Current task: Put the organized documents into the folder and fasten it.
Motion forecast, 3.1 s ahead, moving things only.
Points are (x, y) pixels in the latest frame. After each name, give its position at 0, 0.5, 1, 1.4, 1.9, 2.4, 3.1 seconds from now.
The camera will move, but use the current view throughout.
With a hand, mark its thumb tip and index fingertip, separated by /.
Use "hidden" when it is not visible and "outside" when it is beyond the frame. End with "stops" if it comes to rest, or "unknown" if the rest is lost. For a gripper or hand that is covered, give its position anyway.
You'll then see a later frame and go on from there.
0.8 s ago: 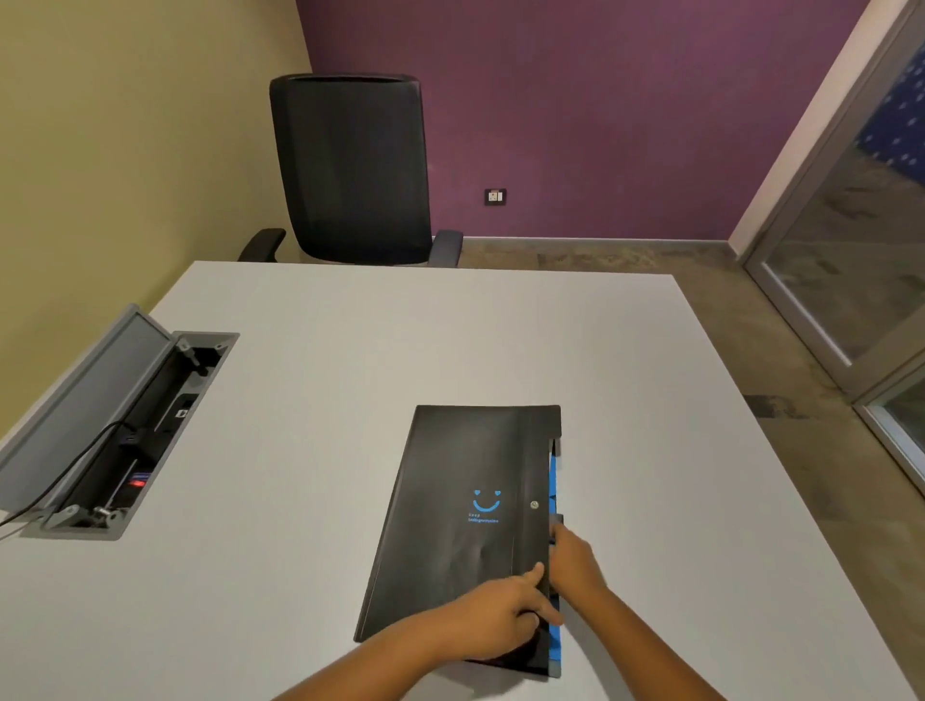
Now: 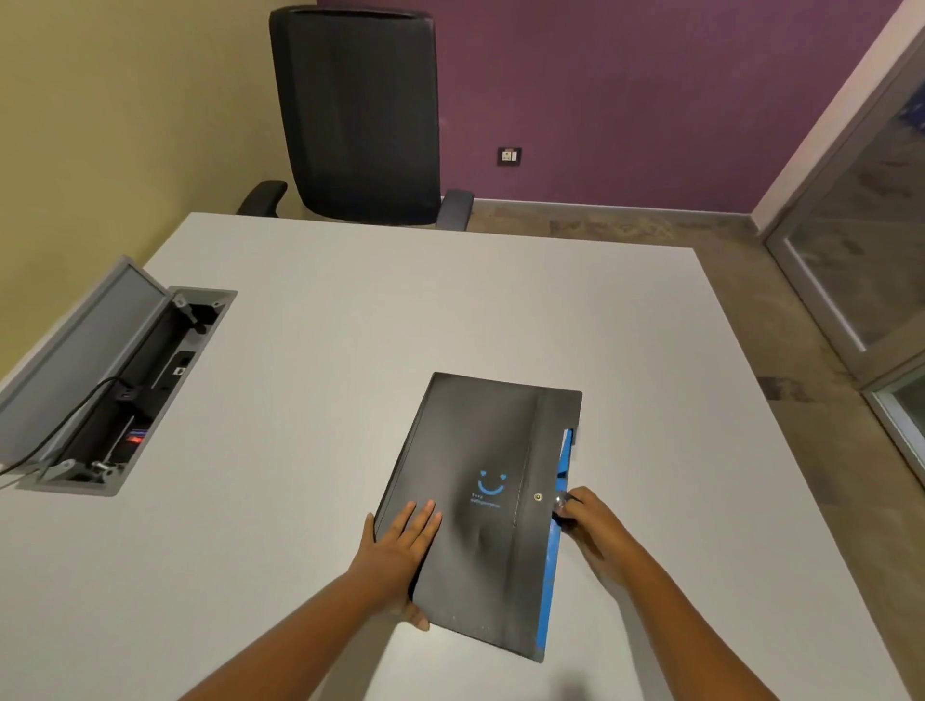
black folder with blue smiley face: (483, 503) (486, 507) (486, 507) (462, 478) (379, 391) (269, 412) (257, 405)
left hand: (428, 627)/(433, 511) (429, 628)/(436, 510) (430, 629)/(436, 510) (435, 596)/(402, 506) (305, 474)/(331, 416) (195, 496)/(227, 444) (325, 482)/(315, 448)
right hand: (555, 508)/(558, 508) (536, 500)/(556, 509) (534, 498)/(545, 502) (515, 538)/(510, 521) (464, 485)/(463, 455) (522, 554)/(527, 509) (523, 551)/(526, 511)

